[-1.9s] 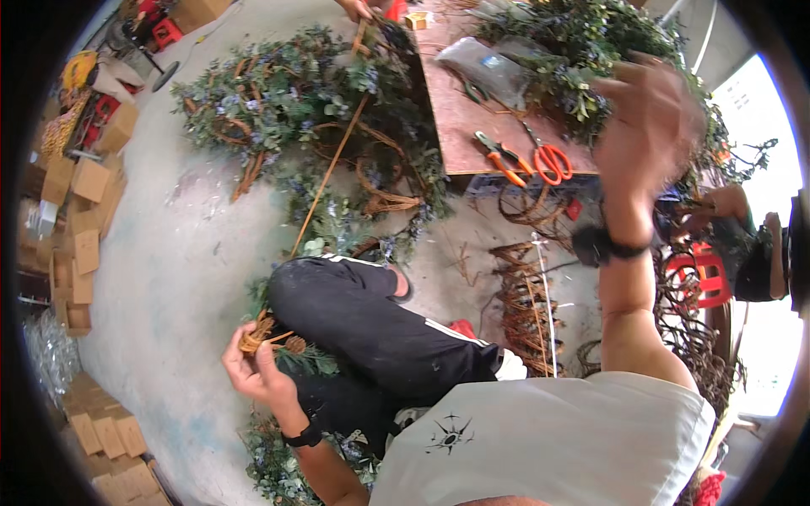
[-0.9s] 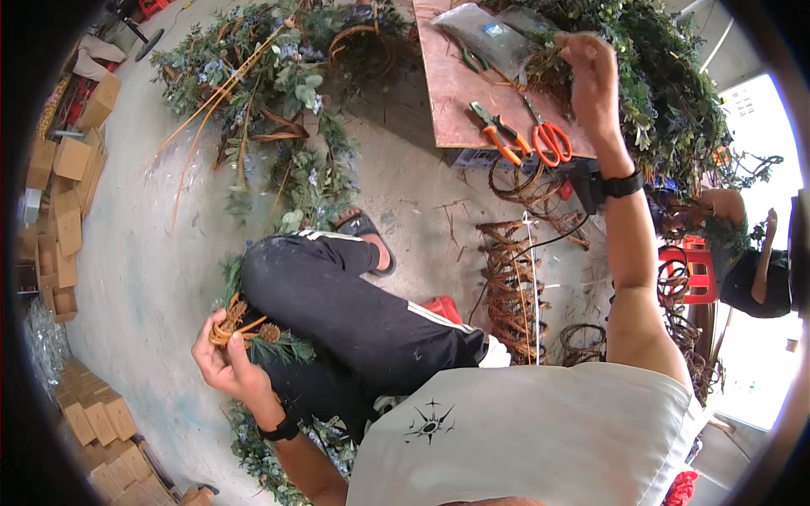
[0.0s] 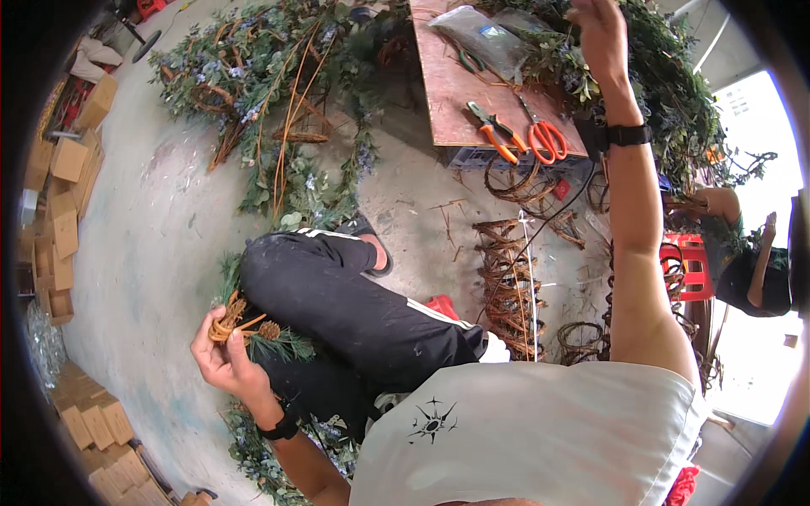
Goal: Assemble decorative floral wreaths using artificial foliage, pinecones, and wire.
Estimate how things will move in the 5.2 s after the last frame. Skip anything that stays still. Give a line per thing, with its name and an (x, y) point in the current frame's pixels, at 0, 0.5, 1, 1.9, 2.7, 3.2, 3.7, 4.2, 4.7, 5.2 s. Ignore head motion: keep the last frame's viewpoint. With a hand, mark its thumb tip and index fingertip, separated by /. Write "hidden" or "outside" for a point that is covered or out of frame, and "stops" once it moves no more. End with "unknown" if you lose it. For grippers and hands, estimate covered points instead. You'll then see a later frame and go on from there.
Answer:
thin brown tie wire: (504, 85) (504, 85) (504, 85) (516, 85) (533, 58) (435, 115) (315, 208) (271, 217) (181, 294) (170, 321)
left hand: (231, 329)/(208, 315) (230, 332)/(209, 317) (231, 331)/(210, 314) (234, 327)/(211, 312) (235, 327)/(212, 314) (240, 326)/(215, 310) (246, 326)/(217, 316) (252, 320)/(222, 311) (255, 314)/(222, 306) (261, 309)/(223, 311)
right hand: (572, 12)/outside (528, 92)/(529, 88) (524, 94)/(529, 91) (529, 85)/(530, 83) (502, 88)/(502, 90) (494, 73)/(487, 74) (272, 274)/(248, 281) (278, 277)/(239, 299) (269, 266)/(240, 288) (268, 258)/(243, 280)

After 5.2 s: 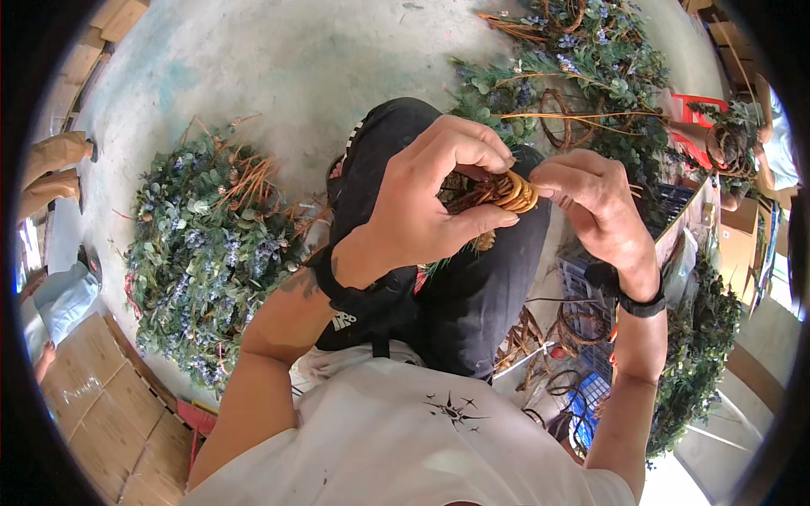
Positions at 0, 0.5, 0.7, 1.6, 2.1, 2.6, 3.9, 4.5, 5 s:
thin brown tie wire: (630, 190) (630, 180) (638, 181) (631, 187) (545, 192) (544, 193) (525, 179) (517, 179) (520, 208)
left hand: (507, 213)/(497, 163) (503, 217)/(493, 166) (501, 218)/(492, 168) (478, 196)/(495, 177) (478, 194)/(499, 174) (477, 193)/(499, 173) (478, 192)/(492, 174) (480, 194)/(474, 183) (480, 192)/(471, 187)
right hand: (551, 196)/(535, 179) (542, 195)/(532, 179) (547, 194)/(532, 174) (537, 194)/(527, 179) (568, 193)/(535, 176) (556, 196)/(533, 178) (540, 195)/(520, 178) (538, 197)/(520, 178) (529, 247)/(526, 235)

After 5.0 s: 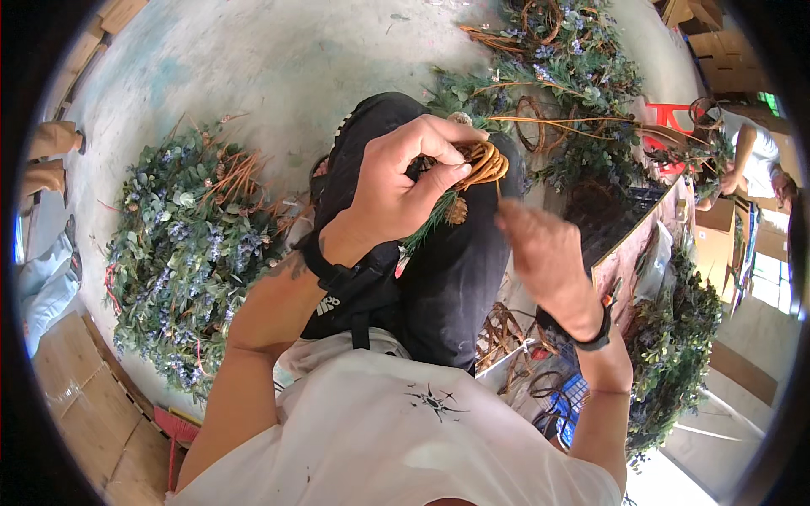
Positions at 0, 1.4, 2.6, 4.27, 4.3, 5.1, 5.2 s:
thin brown tie wire: (497, 187) (454, 149) (456, 164) (471, 191) (473, 192) (475, 164) (475, 158)
left hand: (461, 165)/(454, 159) (467, 186)/(435, 145) (461, 172)/(471, 133) (464, 197)/(480, 168) (467, 196)/(482, 169) (477, 199)/(484, 175) (473, 198)/(481, 168)
right hand: (508, 224)/(505, 211) (485, 128)/(470, 123) (463, 192)/(464, 168) (456, 226)/(468, 223) (455, 224)/(467, 223) (483, 150)/(499, 145) (487, 149)/(500, 150)

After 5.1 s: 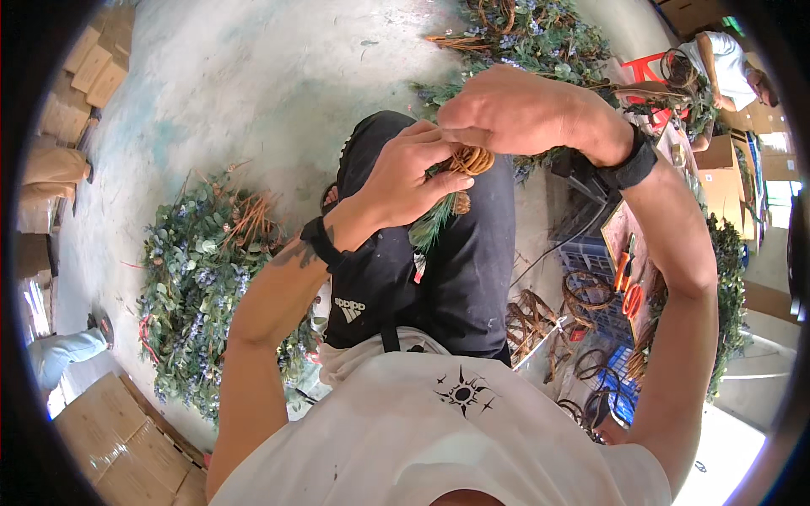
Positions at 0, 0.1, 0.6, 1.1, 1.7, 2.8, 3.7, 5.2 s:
pine branch with pinecones and looped brown stems: (463, 164) (459, 161) (442, 164) (408, 153) (413, 154) (432, 167) (434, 163) (422, 164)
orange-handled pliers: (624, 264) (624, 264) (624, 264) (624, 264) (621, 258) (468, 266) (456, 217) (450, 222)
left hand: (467, 182)/(468, 161) (463, 182)/(464, 154) (445, 173)/(447, 140) (501, 180)/(533, 101) (615, 276)/(606, 272) (462, 283)/(456, 273) (459, 228)/(459, 235) (439, 230)/(426, 269)
right hand: (459, 137)/(472, 129) (463, 135)/(476, 134) (464, 173)/(456, 155) (425, 178)/(428, 162) (432, 163)/(427, 156) (460, 180)/(448, 157) (472, 174)/(455, 158) (403, 202)/(413, 137)

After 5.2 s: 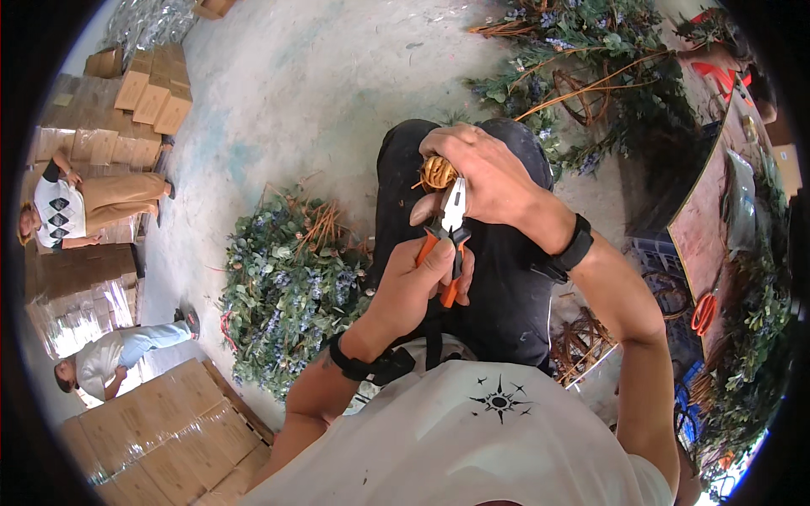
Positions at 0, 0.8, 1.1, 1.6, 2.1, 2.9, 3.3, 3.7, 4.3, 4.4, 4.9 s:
pine branch with pinecones and looped brown stems: (438, 173) (453, 167) (458, 163) (468, 173) (462, 178) (477, 172) (492, 173) (488, 172) (484, 166) stops
orange-handled pliers: (448, 237) (429, 255) (414, 242) (426, 240) (421, 250) (370, 176) (441, 178) (414, 184) (409, 179) (409, 181) (396, 181)
left hand: (447, 243)/(444, 281) (444, 264)/(448, 292) (429, 263)/(420, 284) (435, 266)/(421, 279) (419, 274)/(406, 270) (385, 203)/(375, 189) (454, 195)/(450, 184) (399, 190)/(397, 190) (388, 171)/(383, 184) (389, 171)/(382, 181) (385, 177)/(373, 159)
right hand: (422, 213)/(425, 147) (428, 177)/(431, 160) (432, 176)/(438, 161) (432, 187)/(441, 155) (432, 193)/(431, 164) (476, 186)/(474, 146) (481, 186)/(484, 150) (482, 185)/(485, 148) (477, 181)/(481, 145) (477, 182)/(481, 144) (471, 178)/(477, 139)

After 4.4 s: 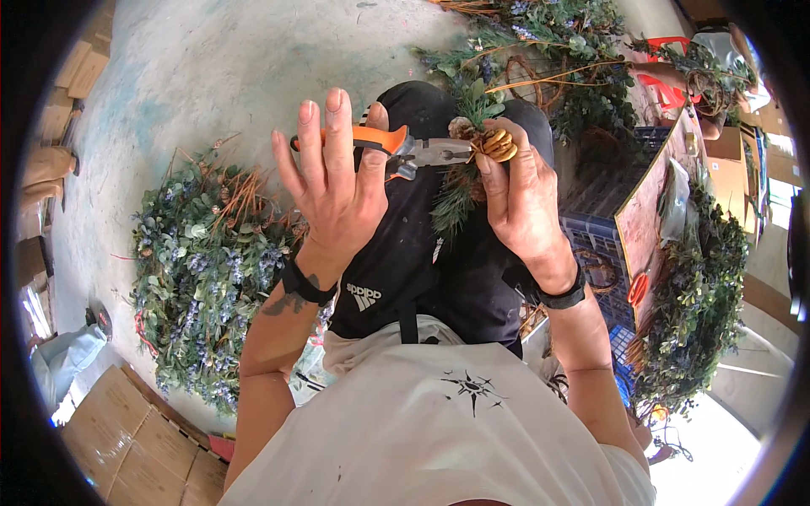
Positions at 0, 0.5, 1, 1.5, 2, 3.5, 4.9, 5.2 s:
orange-handled pliers: (399, 151) (403, 150) (402, 144) (381, 133) (425, 145) (396, 130) (404, 154) (402, 149)
left hand: (373, 136)/(365, 147) (377, 143)/(389, 119) (377, 117)/(357, 120) (360, 125)/(363, 94) (455, 154)/(461, 133) (395, 155)/(393, 139) (378, 146)/(376, 147) (366, 140)/(360, 151)

